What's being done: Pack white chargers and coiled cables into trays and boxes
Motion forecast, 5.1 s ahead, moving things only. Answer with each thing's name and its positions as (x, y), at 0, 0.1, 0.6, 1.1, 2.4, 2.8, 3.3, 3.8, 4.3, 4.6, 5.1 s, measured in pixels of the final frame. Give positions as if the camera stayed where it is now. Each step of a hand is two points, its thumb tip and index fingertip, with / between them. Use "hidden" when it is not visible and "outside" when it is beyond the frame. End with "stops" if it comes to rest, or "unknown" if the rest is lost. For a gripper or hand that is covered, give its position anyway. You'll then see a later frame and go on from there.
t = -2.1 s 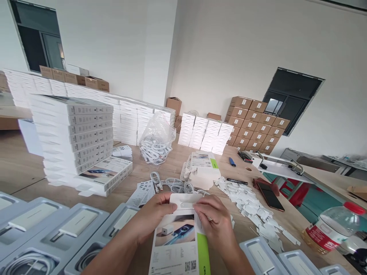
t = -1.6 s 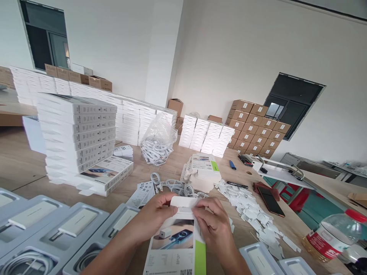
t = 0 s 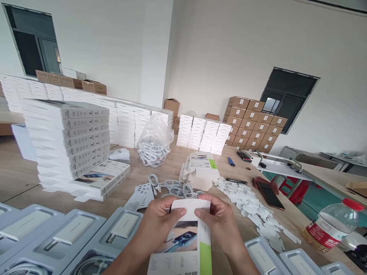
white and green printed charger box: (182, 249) (184, 249) (178, 233) (184, 236) (187, 227) (180, 244) (179, 247) (182, 246) (182, 245) (179, 237) (174, 233)
left hand: (186, 208)/(186, 213) (188, 208)/(188, 213) (166, 191)/(192, 198) (185, 213)/(203, 211) (181, 192)/(177, 183) (183, 204)/(187, 194) (185, 210)/(188, 203) (188, 213)/(186, 200) (188, 212)/(189, 194) (182, 203)/(184, 194) (179, 196)/(179, 190)
right hand: (195, 211)/(198, 201) (197, 209)/(199, 202) (210, 196)/(209, 192) (202, 202)/(206, 214) (205, 203)/(201, 186) (205, 199)/(201, 192) (206, 201)/(202, 208) (199, 209)/(201, 218) (197, 209)/(199, 218) (202, 205)/(199, 215) (202, 210)/(192, 207)

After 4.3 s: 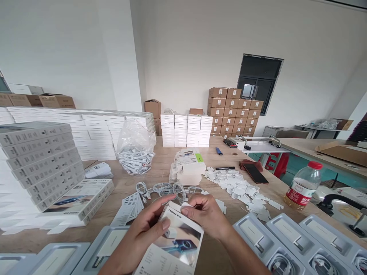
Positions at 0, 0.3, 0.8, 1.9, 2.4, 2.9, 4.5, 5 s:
white and green printed charger box: (171, 249) (167, 242) (160, 240) (91, 210) (94, 201) (112, 183) (132, 175) (175, 193)
tray with charger and coiled cable: (103, 254) (103, 254) (103, 254) (103, 254) (103, 254) (103, 254) (158, 221) (205, 180)
small white paper leaflet: hidden hidden hidden (126, 215) (125, 218) (158, 187) (182, 197) (215, 174)
left hand: (171, 216)/(174, 196) (165, 208)/(168, 197) (160, 202)/(162, 196) (87, 197)/(93, 197) (79, 203)/(81, 201) (93, 197)/(94, 195) (126, 195)/(120, 186) (166, 209)/(164, 194)
right hand: (182, 209)/(187, 217) (186, 204)/(186, 214) (185, 210)/(177, 209) (146, 214)/(140, 212) (128, 227)/(127, 228) (162, 186)/(166, 184) (183, 215)/(183, 187) (213, 184)/(222, 171)

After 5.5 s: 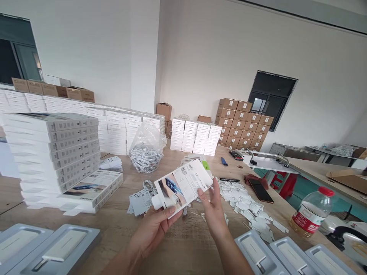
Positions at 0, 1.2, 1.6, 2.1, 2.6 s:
white and green printed charger box: (183, 187) (164, 242) (167, 247) (164, 248) (161, 247)
left hand: (177, 206)/(175, 190) (169, 205)/(175, 197) (173, 214)/(179, 203) (171, 217)/(176, 198) (169, 208)/(173, 201)
right hand: (202, 189)/(214, 178) (189, 204)/(188, 202) (188, 205)/(187, 209) (185, 215)/(188, 219) (187, 211)/(182, 213)

